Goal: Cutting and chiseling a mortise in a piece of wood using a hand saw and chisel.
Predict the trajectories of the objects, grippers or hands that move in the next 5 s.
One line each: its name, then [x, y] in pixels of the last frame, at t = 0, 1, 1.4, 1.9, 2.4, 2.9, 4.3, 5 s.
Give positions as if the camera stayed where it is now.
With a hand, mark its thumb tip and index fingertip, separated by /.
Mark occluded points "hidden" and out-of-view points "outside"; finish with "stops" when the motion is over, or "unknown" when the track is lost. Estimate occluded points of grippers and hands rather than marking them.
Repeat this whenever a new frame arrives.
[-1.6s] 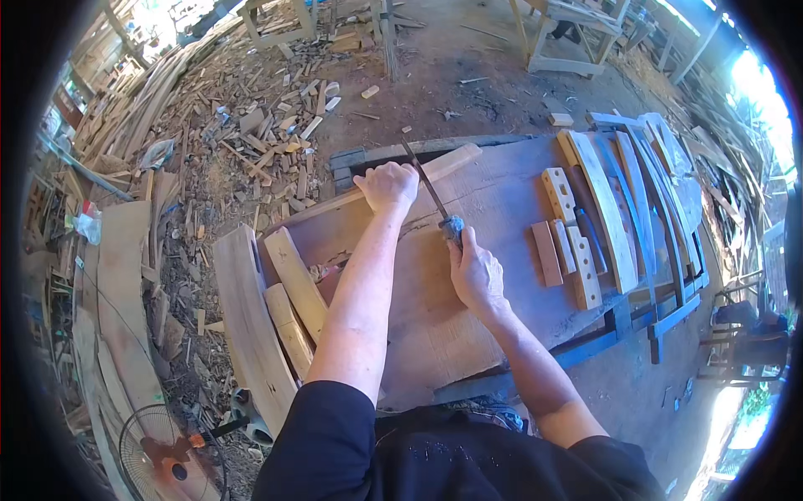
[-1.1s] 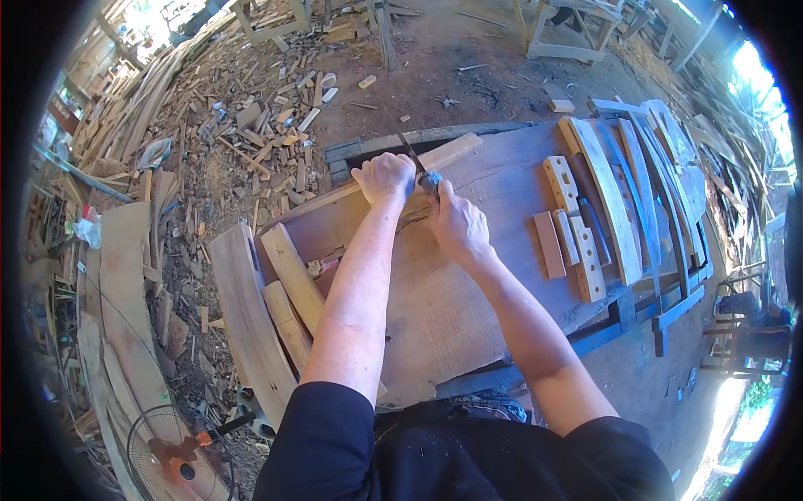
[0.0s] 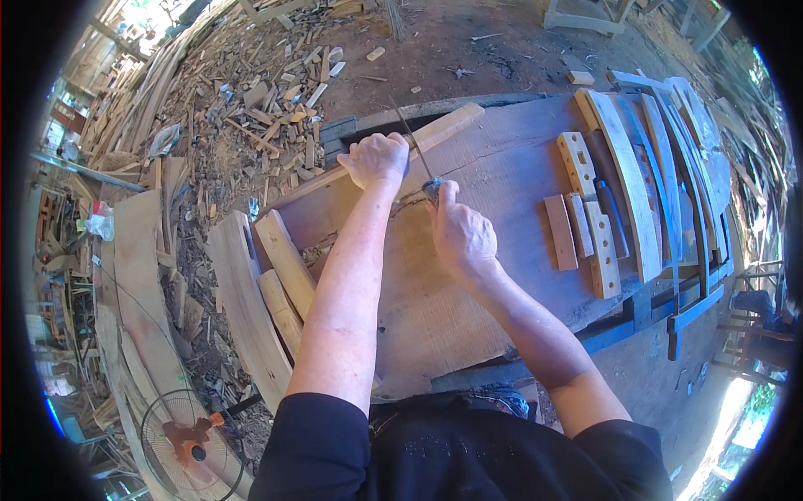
hand saw with cloth-wrapped handle: [433, 187] [432, 175] [436, 182] [435, 185] [432, 187] [416, 151] [432, 173] [454, 202]
right hand: [434, 206]/[453, 200] [437, 196]/[449, 195] [437, 203]/[454, 202] [438, 206]/[452, 203] [434, 206]/[448, 203] [424, 173]/[432, 166] [439, 195]/[452, 188] [451, 217]/[470, 215]

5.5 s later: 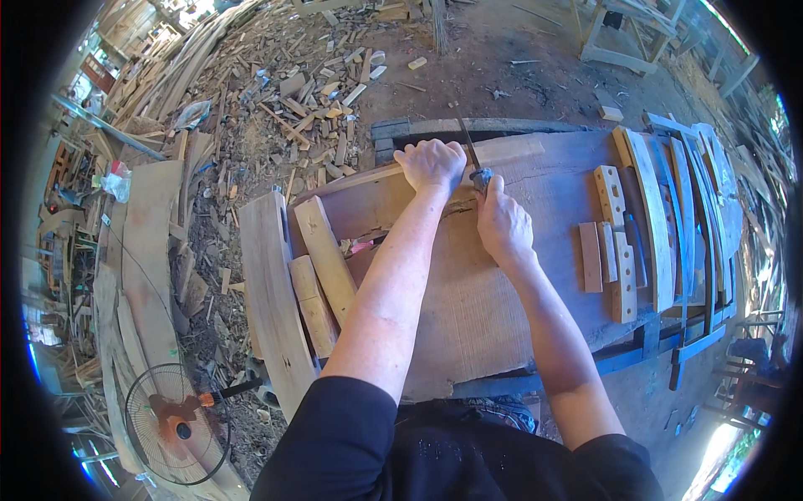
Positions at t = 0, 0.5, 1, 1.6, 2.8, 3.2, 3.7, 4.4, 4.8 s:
hand saw with cloth-wrapped handle: [481, 177] [488, 202] [490, 217] [488, 168] [487, 167] [490, 178] [485, 166] [487, 216] [492, 222]
right hand: [482, 194]/[495, 189] [488, 222]/[502, 220] [486, 240]/[501, 235] [487, 187]/[503, 185] [489, 186]/[501, 184] [490, 199]/[504, 198] [488, 185]/[501, 182] [483, 229]/[501, 226] [490, 243]/[505, 239]

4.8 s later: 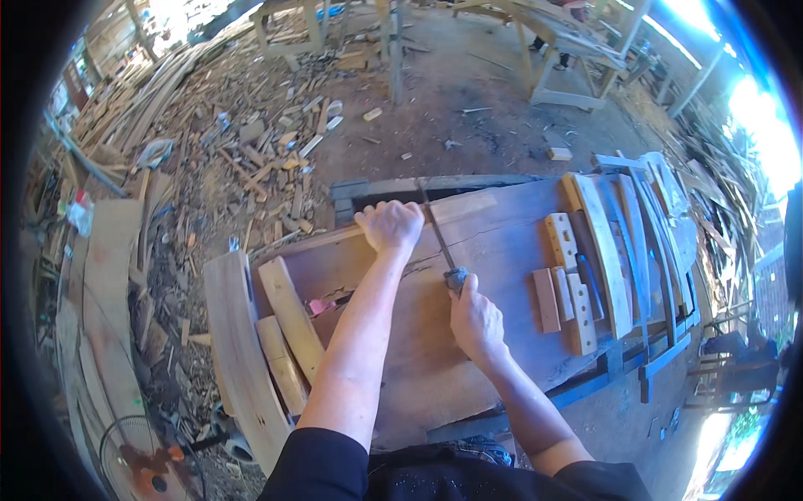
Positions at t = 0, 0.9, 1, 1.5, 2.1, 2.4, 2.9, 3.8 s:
hand saw with cloth-wrapped handle: [454, 276] [447, 276] [448, 269] [446, 248] [444, 224] [449, 234] stops
left hand: [406, 204]/[395, 216] [400, 205]/[391, 215] [399, 205]/[391, 216] [407, 201]/[400, 214] [417, 202]/[409, 214] stops
right hand: [453, 295]/[467, 291] [448, 296]/[459, 294] [453, 290]/[460, 286] [445, 271]/[461, 267] [448, 244]/[460, 239] [446, 251]/[463, 244] [447, 242]/[462, 238] [448, 245]/[460, 241]

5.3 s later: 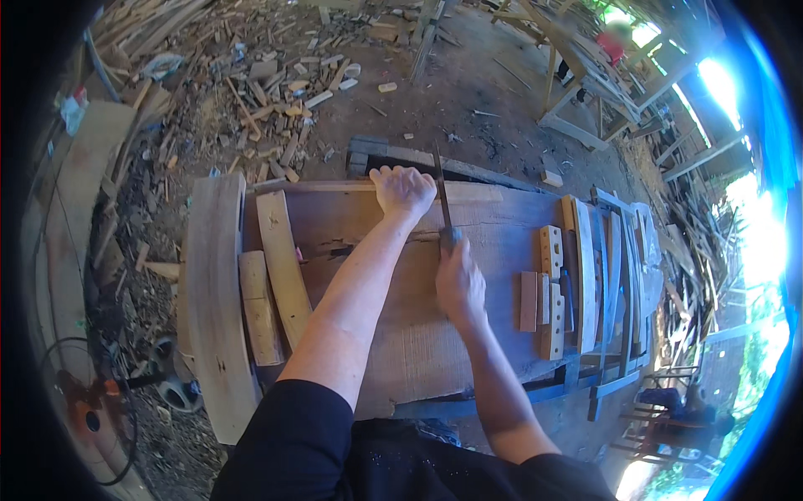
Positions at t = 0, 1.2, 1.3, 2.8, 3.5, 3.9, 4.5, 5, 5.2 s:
hand saw with cloth-wrapped handle: [449, 235] [445, 238] [448, 249] [456, 220] [454, 214] [453, 224] [450, 250] [447, 249] [458, 202]
right hand: [447, 255]/[457, 251] [442, 250]/[458, 244] [442, 260]/[456, 255] [446, 242]/[460, 238] [451, 239]/[460, 240] [446, 243]/[459, 245] [445, 265]/[460, 263] [445, 260]/[457, 257] [449, 229]/[461, 225]

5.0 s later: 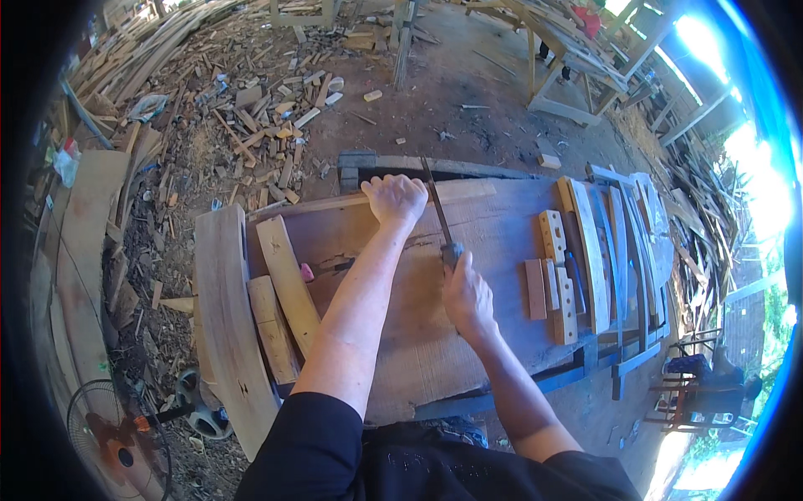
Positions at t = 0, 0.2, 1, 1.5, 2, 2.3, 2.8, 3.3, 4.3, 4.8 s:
hand saw with cloth-wrapped handle: [450, 252] [455, 206] [454, 213] [450, 236] [462, 252] [511, 304] [514, 299] stops
narrow wooden strip: [433, 192] [452, 190] [447, 192] [439, 196] [437, 195] [451, 193] [428, 240] [466, 382] [616, 260] [618, 280]
left hand: [414, 182]/[405, 194] [422, 181]/[412, 193] [420, 181]/[411, 194] [415, 185]/[405, 197] [415, 185]/[406, 195] [441, 194]/[424, 189] [421, 246]/[402, 243] [457, 362]/[445, 356] [341, 380]/[326, 368] [325, 352]/[290, 327]
right hand: [450, 262]/[463, 259] [451, 233]/[462, 227] [448, 235]/[463, 234] [448, 251]/[462, 250] [461, 266]/[476, 264] [506, 316]/[514, 315] [507, 325]/[528, 307] [449, 385]/[461, 367] [609, 276]/[614, 271] [575, 294]/[583, 289]

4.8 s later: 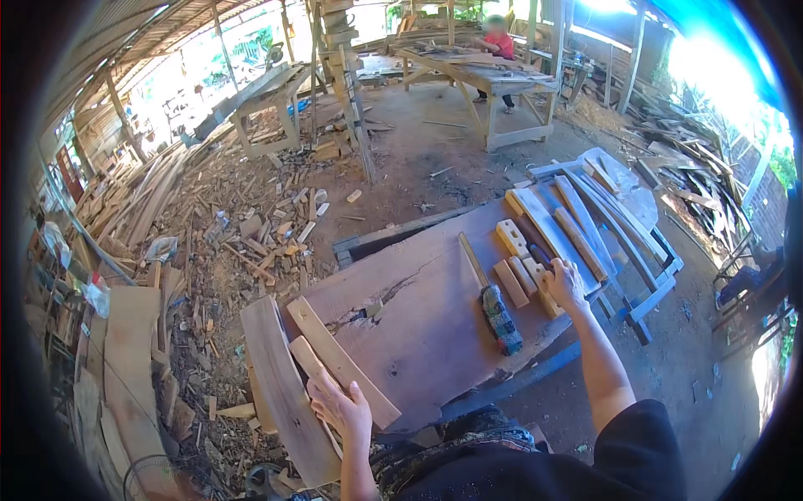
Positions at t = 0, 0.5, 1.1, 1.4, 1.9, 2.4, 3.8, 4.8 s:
chisel with dark handle: [540, 256] [538, 261] [561, 272] [556, 280] [504, 308] [491, 311] [442, 330] [450, 329]
short pale wooden block: [314, 372] [315, 367] [322, 360] [370, 356] [406, 348] [406, 348] [548, 264] [552, 269]
left hand: [352, 385]/[319, 369] [337, 380]/[312, 365] [318, 380]/[308, 364] [365, 374]/[358, 359] [405, 378]/[387, 361] [419, 372]/[400, 347] [444, 373]/[437, 354] [460, 360]/[434, 331]
right hand: [546, 271]/[552, 265] [536, 273]/[551, 267] [582, 285]/[576, 299] [586, 297]/[577, 311] [538, 322]/[531, 329] [527, 336]/[518, 335] [552, 269]/[556, 247] [535, 296]/[550, 275]

